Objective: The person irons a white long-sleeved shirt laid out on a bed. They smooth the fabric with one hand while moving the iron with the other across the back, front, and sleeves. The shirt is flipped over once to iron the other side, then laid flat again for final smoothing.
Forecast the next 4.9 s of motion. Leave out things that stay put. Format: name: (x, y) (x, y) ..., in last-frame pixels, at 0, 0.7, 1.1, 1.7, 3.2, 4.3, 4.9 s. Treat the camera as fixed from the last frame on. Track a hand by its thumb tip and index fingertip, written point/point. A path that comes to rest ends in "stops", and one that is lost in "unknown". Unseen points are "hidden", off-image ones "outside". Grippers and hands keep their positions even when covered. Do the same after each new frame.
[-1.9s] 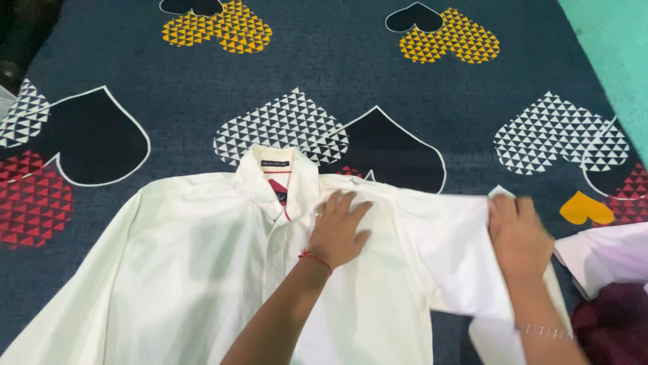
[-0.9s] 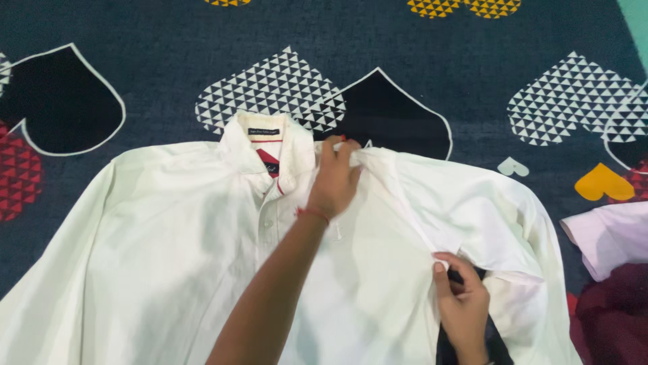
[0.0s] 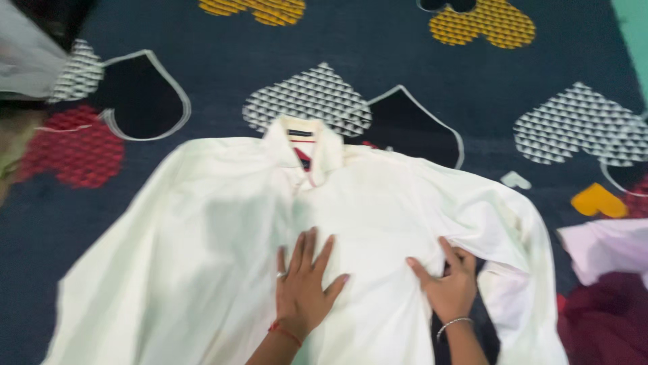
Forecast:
white long-sleeved shirt: (299, 294) (314, 285) (322, 280) (306, 284) outside outside outside
left hand: (347, 277)/(332, 237) (205, 223)/(192, 199) (186, 180)/(170, 148) (171, 276)/(162, 253) outside outside outside
right hand: (412, 262)/(443, 241) (269, 296)/(292, 253) (262, 305)/(286, 254) (256, 290)/(283, 241) outside outside outside

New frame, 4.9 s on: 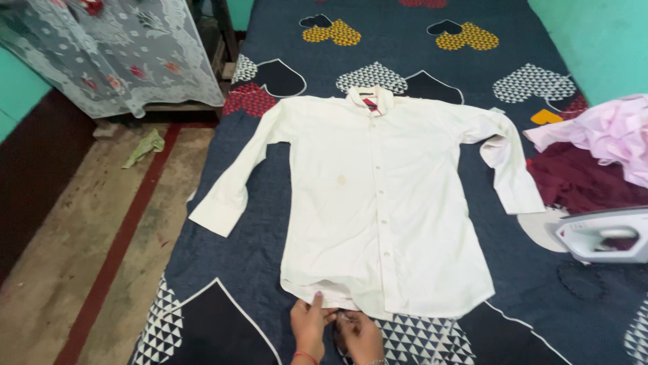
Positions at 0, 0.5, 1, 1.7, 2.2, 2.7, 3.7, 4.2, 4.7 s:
left hand: (321, 294)/(324, 294) (287, 294)/(274, 292) (337, 310)/(334, 303) (392, 344)/(401, 328) (380, 326)/(382, 319) (384, 327)/(387, 321) (453, 243)/(446, 222) (496, 263)/(478, 233) (496, 269)/(486, 233)
right hand: (344, 314)/(342, 324) (403, 306)/(402, 303) (431, 315)/(427, 310) (474, 304)/(485, 301) (401, 316)/(398, 298) (398, 314)/(388, 299) (480, 287)/(506, 271) (475, 285)/(498, 270) (522, 283)/(532, 276)

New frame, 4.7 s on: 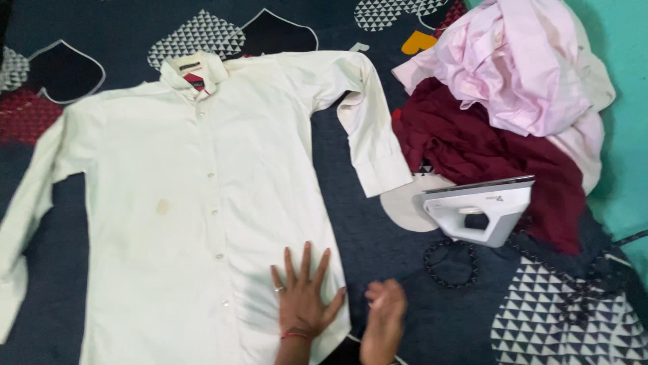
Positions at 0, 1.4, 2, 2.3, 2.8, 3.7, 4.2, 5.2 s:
white and grey electric iron: (479, 212) (292, 299) (304, 255) (318, 260) (326, 285) (284, 266) (275, 283) (251, 240)
left hand: (343, 287)/(328, 244) (251, 298)/(227, 269) (251, 292)/(225, 265) (252, 290)/(227, 263) (251, 291)/(225, 262) (246, 293)/(221, 263) (236, 298)/(210, 266) (223, 329)/(209, 298)
right hand: (375, 296)/(391, 277) (278, 287)/(301, 275) (290, 235)/(316, 234) (310, 243)/(337, 241) (315, 269)/(341, 261) (266, 245)/(293, 244) (262, 276)/(288, 263) (228, 218)/(259, 219)

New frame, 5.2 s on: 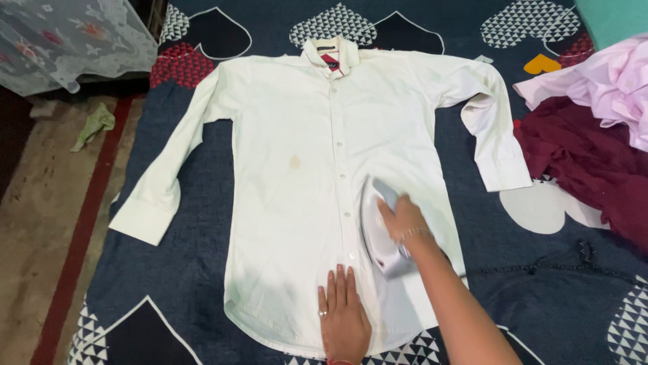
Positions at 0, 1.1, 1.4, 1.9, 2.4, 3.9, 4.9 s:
white and grey electric iron: (386, 227) (419, 289) (432, 266) (473, 251) (482, 322) (299, 213) (264, 274)
left hand: (353, 302)/(346, 270) (362, 299)/(361, 274) (361, 298)/(361, 274) (364, 297)/(363, 273) (368, 306)/(362, 275) (231, 263)/(209, 247) (219, 274)/(210, 263)
right hand: (377, 201)/(397, 210) (416, 266)/(436, 271) (430, 239)/(449, 247) (474, 222)/(495, 235) (476, 292)/(496, 310) (290, 193)/(313, 201) (256, 254)/(283, 256)

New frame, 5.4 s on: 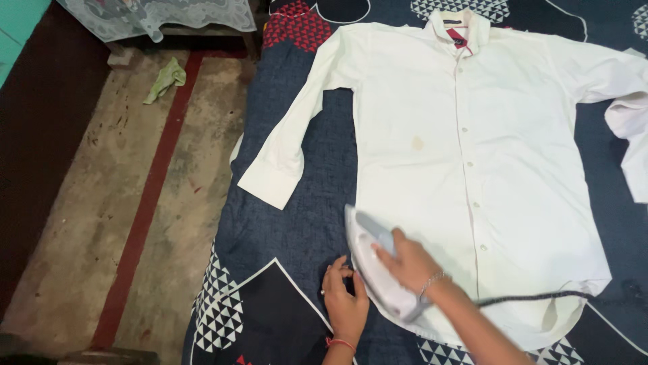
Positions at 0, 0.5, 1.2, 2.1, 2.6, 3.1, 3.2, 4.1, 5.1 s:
white long-sleeved shirt: (469, 170) (469, 170) (469, 170) (469, 170) (469, 170) (469, 170) (469, 170) (469, 170) (460, 146)
white and grey electric iron: (381, 263) (368, 233) (397, 217) (433, 206) (430, 177) (432, 145) (427, 170) (412, 128) (427, 100)
left hand: (355, 274)/(344, 258) (352, 279)/(344, 274) (369, 225)/(363, 207) (375, 201)/(369, 179) (391, 238)/(390, 209) (405, 149)/(403, 127) (400, 137)/(400, 118) (372, 86)/(363, 67) (392, 45)/(393, 39)
right hand: (376, 244)/(394, 240) (359, 214)/(379, 213) (389, 202)/(407, 201) (432, 189)/(450, 194) (430, 164)/(448, 175) (431, 126)/(447, 139) (428, 154)/(443, 166) (413, 116)/(427, 123) (425, 78)/(441, 87)

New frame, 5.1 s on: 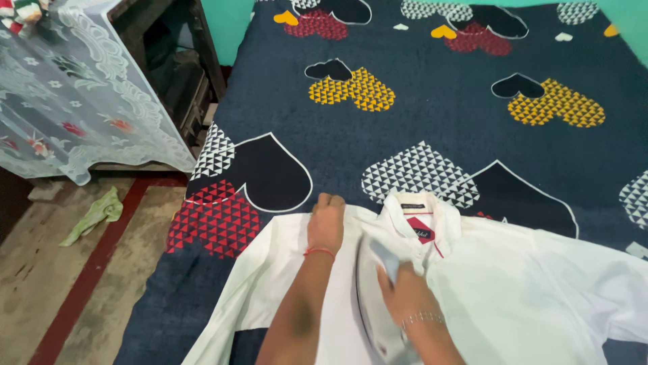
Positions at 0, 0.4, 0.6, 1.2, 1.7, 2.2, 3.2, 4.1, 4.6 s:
white long-sleeved shirt: (437, 322) (441, 343) stops
white and grey electric iron: (384, 294) (380, 281) (375, 351) (348, 348) (342, 316) (407, 277) outside outside (506, 333)
left hand: (340, 211)/(341, 204) (320, 263)/(318, 239) (314, 264)/(312, 236) (301, 342)/(288, 314) (307, 343)/(306, 323) (351, 358)/(339, 326) outside outside/(434, 361) (459, 312)/(452, 283)
right hand: (379, 266)/(402, 272) (371, 257)/(393, 258) (377, 352)/(401, 346) (348, 344)/(372, 317) (337, 297)/(365, 293) (401, 247)/(423, 257) outside (506, 354)/(523, 354) (502, 310)/(522, 299)

